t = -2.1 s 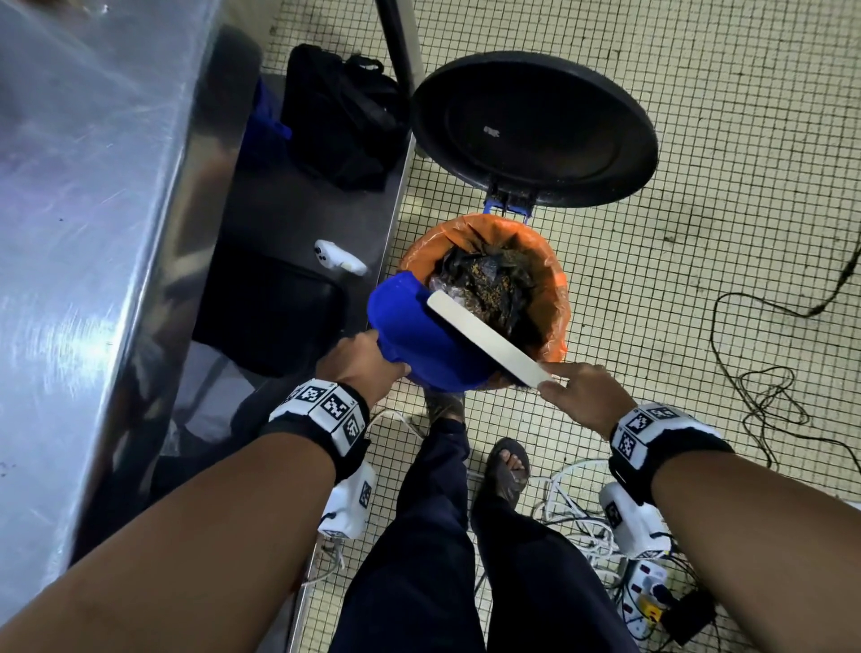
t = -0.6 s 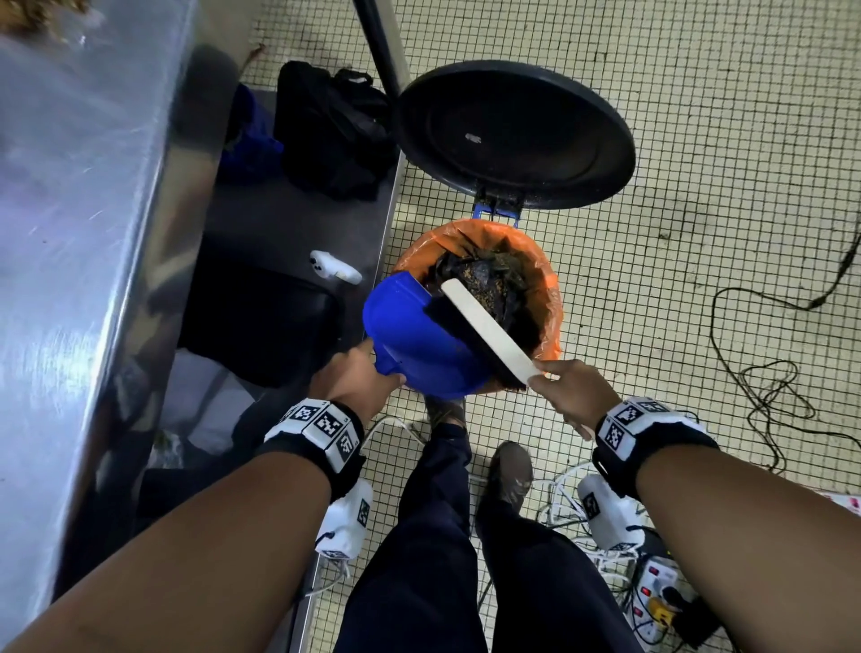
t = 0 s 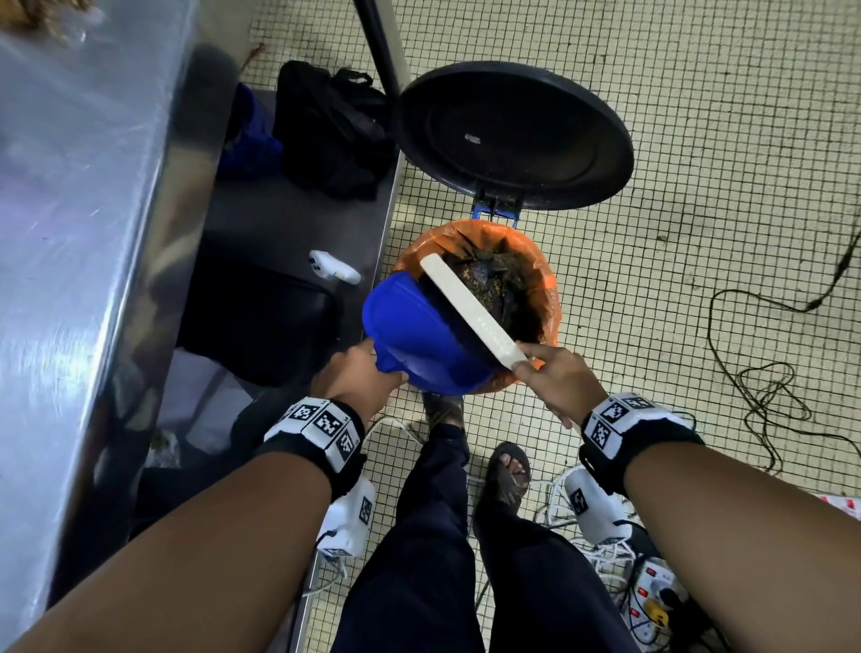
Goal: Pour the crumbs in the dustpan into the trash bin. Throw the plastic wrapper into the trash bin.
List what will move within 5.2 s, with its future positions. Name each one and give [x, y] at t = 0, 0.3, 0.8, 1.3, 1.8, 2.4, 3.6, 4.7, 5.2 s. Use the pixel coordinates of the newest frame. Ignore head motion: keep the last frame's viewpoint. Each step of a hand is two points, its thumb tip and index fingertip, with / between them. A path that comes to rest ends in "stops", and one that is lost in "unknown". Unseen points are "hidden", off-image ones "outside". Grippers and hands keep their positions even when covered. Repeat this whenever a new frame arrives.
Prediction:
blue dustpan: [420, 337] [422, 336] [417, 337] [425, 343] [428, 343] [433, 346] [409, 240] hidden hidden
white hand brush with black bristles: [478, 319] [465, 306] [461, 324] [473, 298] [496, 315] [491, 305] [541, 194] hidden hidden
left hand: [406, 371]/[391, 360] [411, 369]/[395, 360] [405, 368]/[391, 357] [410, 373]/[396, 363] [407, 373]/[392, 355] [412, 378]/[398, 361] [383, 295]/[345, 248] unknown
right hand: [518, 359]/[515, 342] [501, 347]/[503, 328] [500, 368]/[500, 346] [499, 345]/[503, 324] [520, 361]/[524, 343] [510, 353]/[512, 336] [594, 268]/[595, 232] unknown

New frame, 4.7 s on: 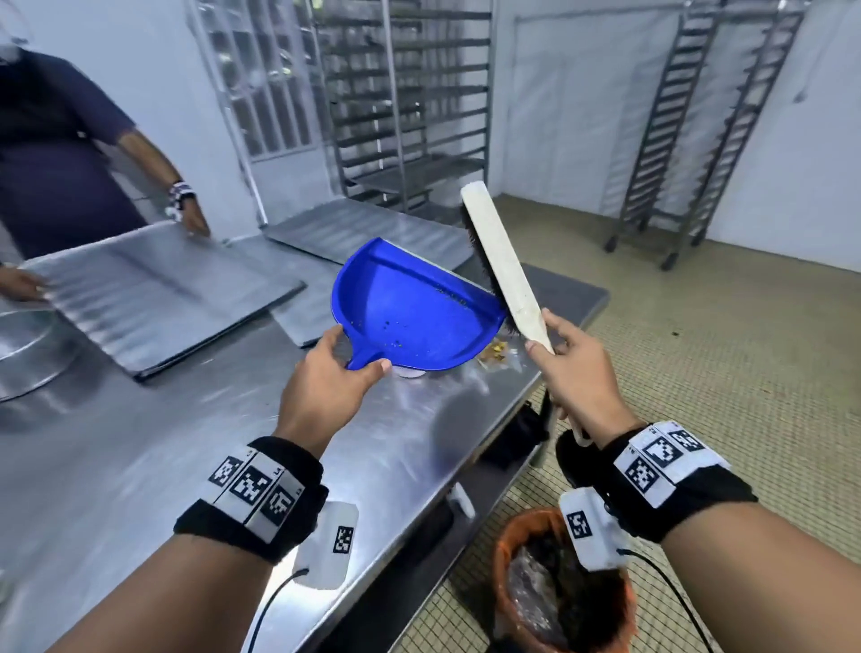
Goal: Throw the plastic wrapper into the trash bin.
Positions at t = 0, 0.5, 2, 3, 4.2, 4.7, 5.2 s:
blue dustpan: [412, 310] [295, 365] [233, 464] [251, 450] stops
white hand brush with black bristles: [509, 276] [353, 308] [362, 379] [386, 399] stops
left hand: [390, 358]/[354, 325] [237, 431]/[202, 409] [251, 479]/[220, 496] outside outside outside outside
right hand: [529, 343]/[536, 310] [371, 372]/[379, 340] [382, 417]/[383, 397] outside outside outside outside

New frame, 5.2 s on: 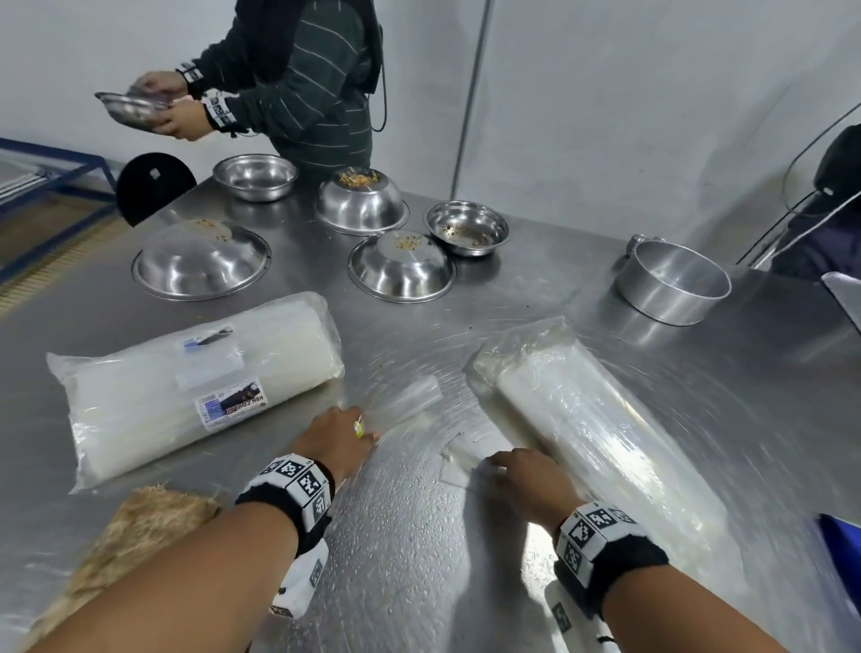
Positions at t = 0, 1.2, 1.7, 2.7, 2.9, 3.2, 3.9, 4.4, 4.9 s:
clear plastic wrapper with yellow label: [370, 421] outside outside outside outside outside outside outside outside
plain clear plastic wrapper: [471, 462] outside outside outside outside outside outside outside outside
left hand: [377, 427]/[362, 415] outside outside outside outside outside outside outside outside
right hand: [489, 472]/[484, 461] outside unknown

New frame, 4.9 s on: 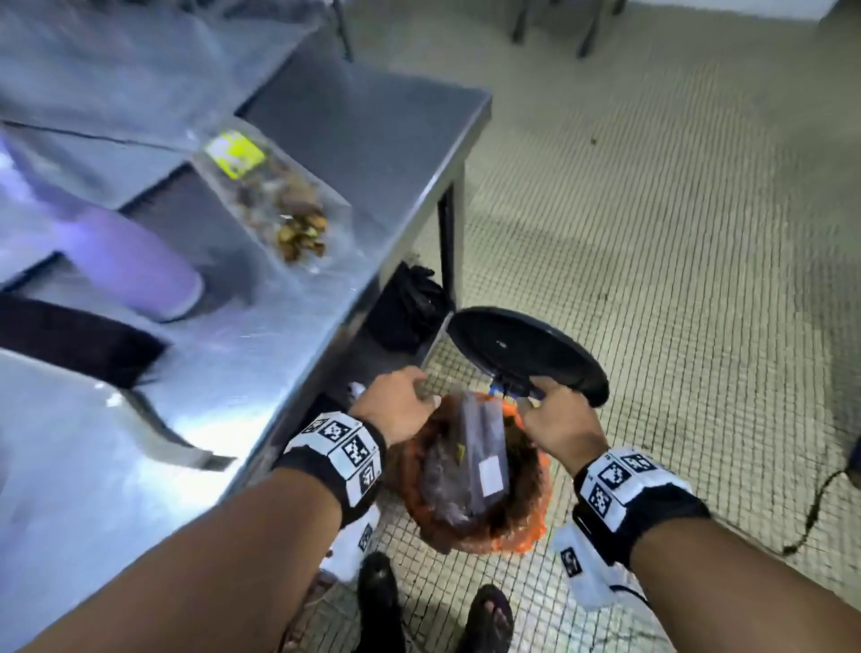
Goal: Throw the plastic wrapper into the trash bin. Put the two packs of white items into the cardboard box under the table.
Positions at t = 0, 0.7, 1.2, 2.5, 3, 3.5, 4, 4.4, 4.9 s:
left hand: [434, 394]/[423, 374] outside unknown
right hand: [521, 394]/[526, 374] outside outside outside outside unknown

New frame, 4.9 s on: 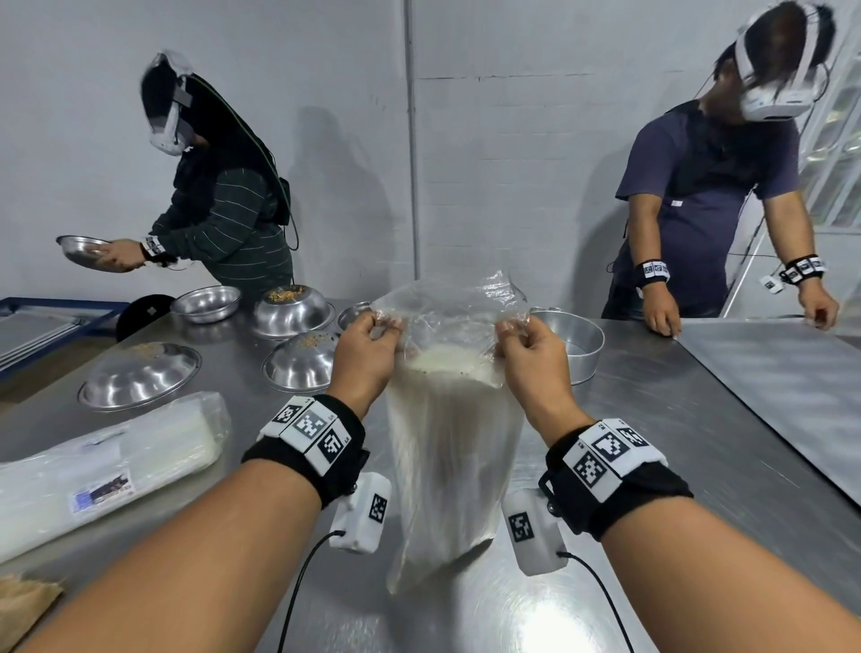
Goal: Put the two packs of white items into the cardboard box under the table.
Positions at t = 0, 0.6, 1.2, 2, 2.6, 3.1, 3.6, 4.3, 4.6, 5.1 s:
clear pack of white items: [451, 438] [449, 451] [449, 453] [449, 448] [454, 442] [445, 470] [274, 552] outside outside outside
left hand: [399, 317]/[401, 325] [410, 349]/[426, 321] [409, 341]/[426, 338] [407, 371]/[401, 362] [426, 408]/[409, 383] [408, 404]/[393, 386] [203, 437]/[189, 416] unknown
right hand: [501, 321]/[496, 327] [499, 347]/[481, 306] [448, 352]/[456, 344] [470, 395]/[491, 367] [470, 416]/[491, 392] [457, 409]/[466, 404] [283, 420]/[294, 402] outside outside outside

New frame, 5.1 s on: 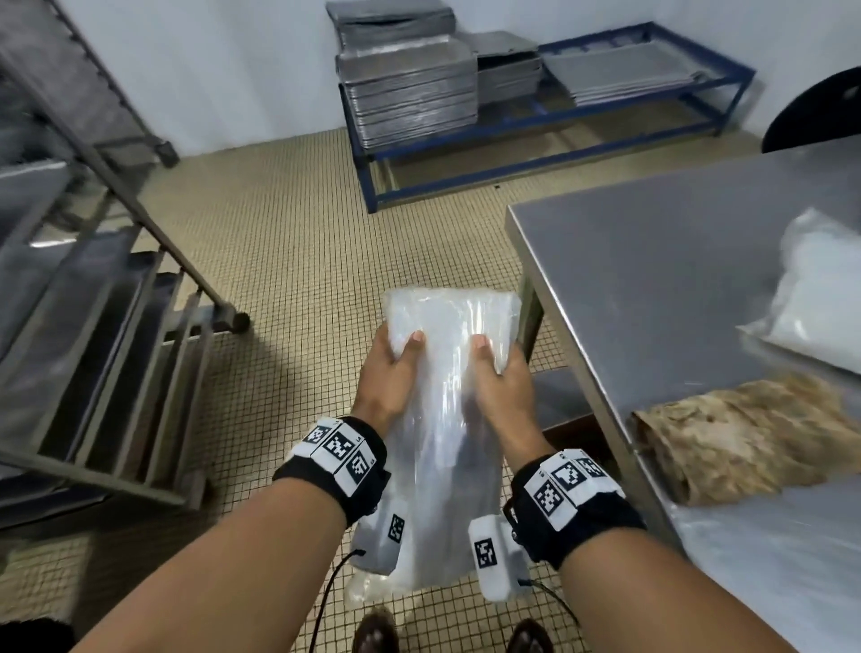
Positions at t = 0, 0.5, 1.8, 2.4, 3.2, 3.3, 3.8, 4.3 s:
clear pack of white items: [444, 434] [448, 421] [600, 456] [623, 482] [613, 501] [616, 505] [605, 506] [605, 506]
left hand: [416, 332]/[409, 321] [442, 355]/[441, 345] [633, 402]/[646, 398] [660, 440]/[665, 419] [628, 466]/[624, 462] [616, 462]/[616, 461] [564, 447]/[565, 443] [583, 403]/[591, 381]
right hand: [477, 336]/[485, 333] [483, 360]/[494, 360] [680, 444]/[696, 445] [696, 484]/[682, 486] [633, 475]/[641, 483] [622, 472]/[626, 478] [608, 507]/[611, 520] [662, 537]/[690, 550]

